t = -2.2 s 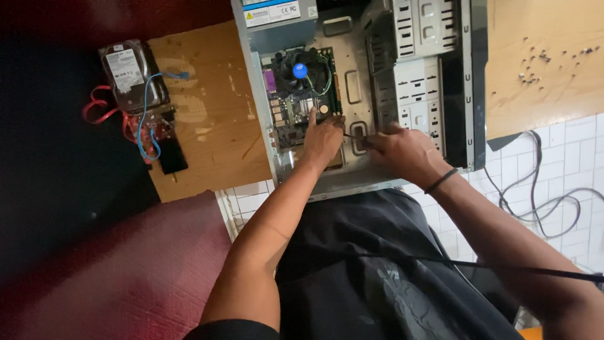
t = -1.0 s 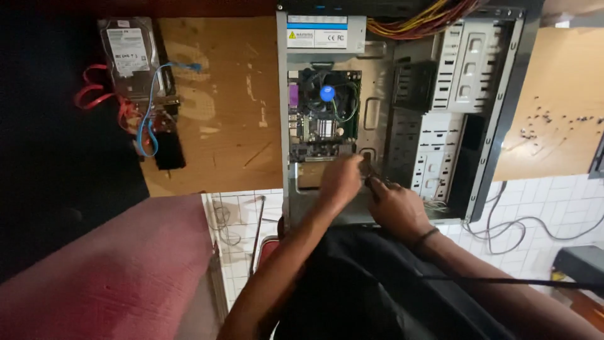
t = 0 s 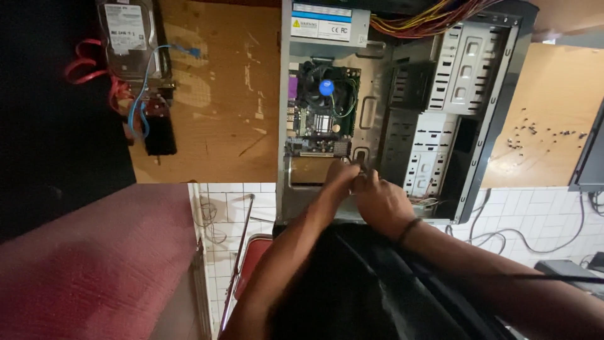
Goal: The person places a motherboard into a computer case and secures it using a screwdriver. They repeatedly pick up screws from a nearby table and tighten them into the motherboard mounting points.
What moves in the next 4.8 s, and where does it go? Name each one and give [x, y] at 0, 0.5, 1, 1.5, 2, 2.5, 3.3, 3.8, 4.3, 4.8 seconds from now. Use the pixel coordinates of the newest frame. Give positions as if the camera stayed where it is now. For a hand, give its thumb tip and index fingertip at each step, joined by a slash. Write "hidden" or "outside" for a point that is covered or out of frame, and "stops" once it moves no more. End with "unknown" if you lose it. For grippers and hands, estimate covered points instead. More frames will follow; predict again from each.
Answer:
black and red screwdriver: [362, 174] [369, 179] [367, 187] [372, 175] [382, 180] [366, 181] [368, 179] [375, 182] [412, 188] [458, 189]
left hand: [361, 170]/[358, 173] [361, 170]/[359, 172] [358, 165]/[356, 168] [334, 176]/[327, 177] [386, 215]/[379, 207] [334, 206]/[336, 194] [330, 180]/[326, 178] [332, 166]/[327, 171] [346, 165]/[339, 175] [340, 151]/[339, 148]
right hand: [362, 191]/[364, 188] [360, 176]/[365, 173] [361, 203]/[375, 183] [367, 186]/[387, 175] [385, 197]/[385, 180] [370, 193]/[375, 179] [359, 187]/[383, 181] [367, 200]/[387, 185] [425, 191]/[439, 195] [472, 200]/[469, 192]

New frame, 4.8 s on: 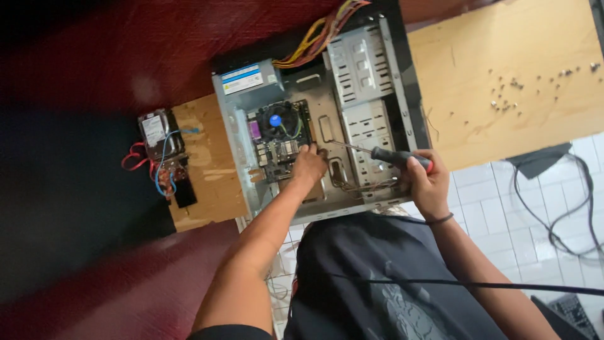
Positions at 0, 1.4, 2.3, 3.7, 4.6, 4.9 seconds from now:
black and red screwdriver: [391, 157] [505, 111] [478, 122] [512, 136] [470, 177] [471, 138]
left hand: [320, 167]/[320, 165] [309, 177]/[299, 168] [297, 189]/[293, 185] [294, 212]/[309, 220] [428, 171]/[431, 183] [428, 162]/[430, 164]
right hand: [405, 162]/[405, 157] [496, 111]/[498, 107] [468, 123]/[466, 123] [566, 115]/[569, 116] [445, 183]/[446, 174] [462, 142]/[464, 139]

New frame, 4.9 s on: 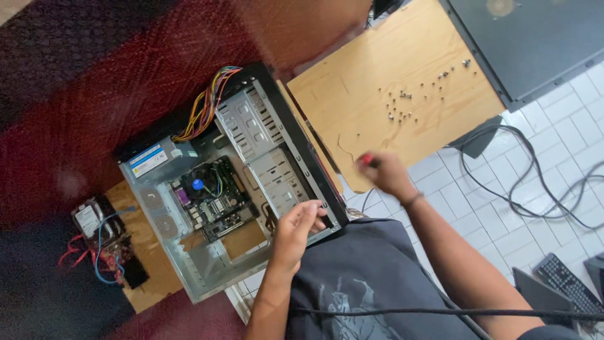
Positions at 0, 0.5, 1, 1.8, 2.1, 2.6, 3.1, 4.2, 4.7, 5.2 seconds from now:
black and red screwdriver: [367, 161] [369, 132] [357, 137] [214, 269] [183, 308] [240, 236] [235, 274] [244, 238] [220, 225] [225, 150]
small metal screw: hidden hidden hidden hidden hidden hidden [130, 299] [141, 255] [129, 250] [185, 175]
left hand: [311, 204]/[321, 202] [258, 229]/[267, 225] [254, 235]/[264, 233] [209, 256]/[224, 263] [202, 285]/[208, 288] [132, 309]/[138, 314] [110, 294]/[124, 293] [131, 257]/[141, 249] [113, 251]/[125, 245] [136, 249]/[127, 251]
right hand: [360, 166]/[362, 162] [362, 132]/[369, 134] [356, 142]/[356, 144] [197, 283]/[198, 266] [169, 328]/[168, 310] [256, 211]/[245, 205] [274, 309]/[281, 246] [281, 256]/[285, 220] [257, 229]/[253, 202] [231, 136]/[235, 130]

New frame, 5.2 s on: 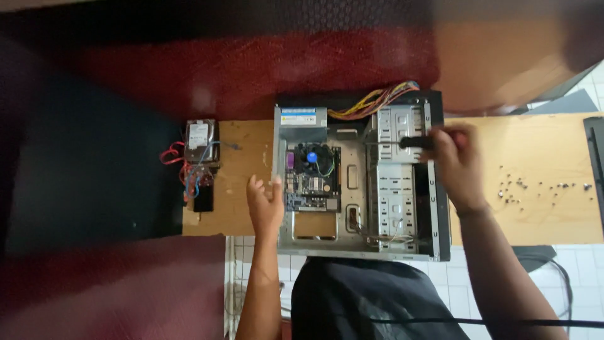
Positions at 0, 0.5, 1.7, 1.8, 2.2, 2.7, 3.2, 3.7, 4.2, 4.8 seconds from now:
black and red screwdriver: [420, 143] [358, 136] [354, 136] [353, 136] [349, 137] [351, 139] [342, 131] [336, 129] [345, 126] [345, 130]
left hand: [279, 178]/[257, 176] [279, 198]/[274, 194] stops
right hand: [440, 134]/[442, 132] [358, 130]/[364, 123] [353, 134]/[356, 126] [351, 133]/[356, 125] [346, 137]/[351, 125] [346, 140]/[353, 126] [346, 140]/[346, 129] [337, 134]/[340, 114] [336, 129]/[345, 112] [339, 130]/[349, 114]

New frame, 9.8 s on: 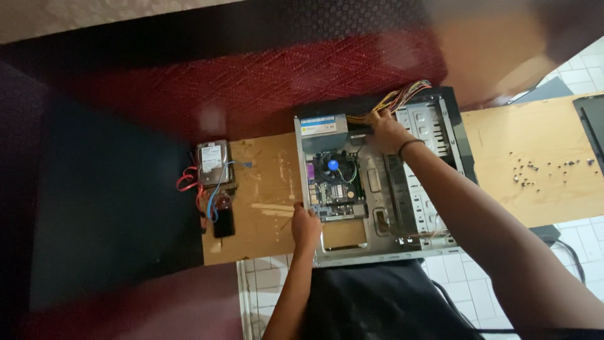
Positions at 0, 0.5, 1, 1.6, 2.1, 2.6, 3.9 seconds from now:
black and red screwdriver: [369, 135] [365, 135] [363, 136] [421, 139] outside [540, 186] [519, 162]
left hand: [309, 207]/[306, 204] [308, 205]/[306, 203] [309, 203]/[305, 203] [314, 202]/[307, 205] [306, 205]/[296, 211] [303, 204]/[298, 214] [291, 209]/[285, 221]
right hand: [364, 133]/[370, 115] [365, 133]/[369, 115] [364, 132]/[373, 121] [414, 135]/[425, 144] outside [535, 182]/[530, 182] [516, 161]/[512, 163]

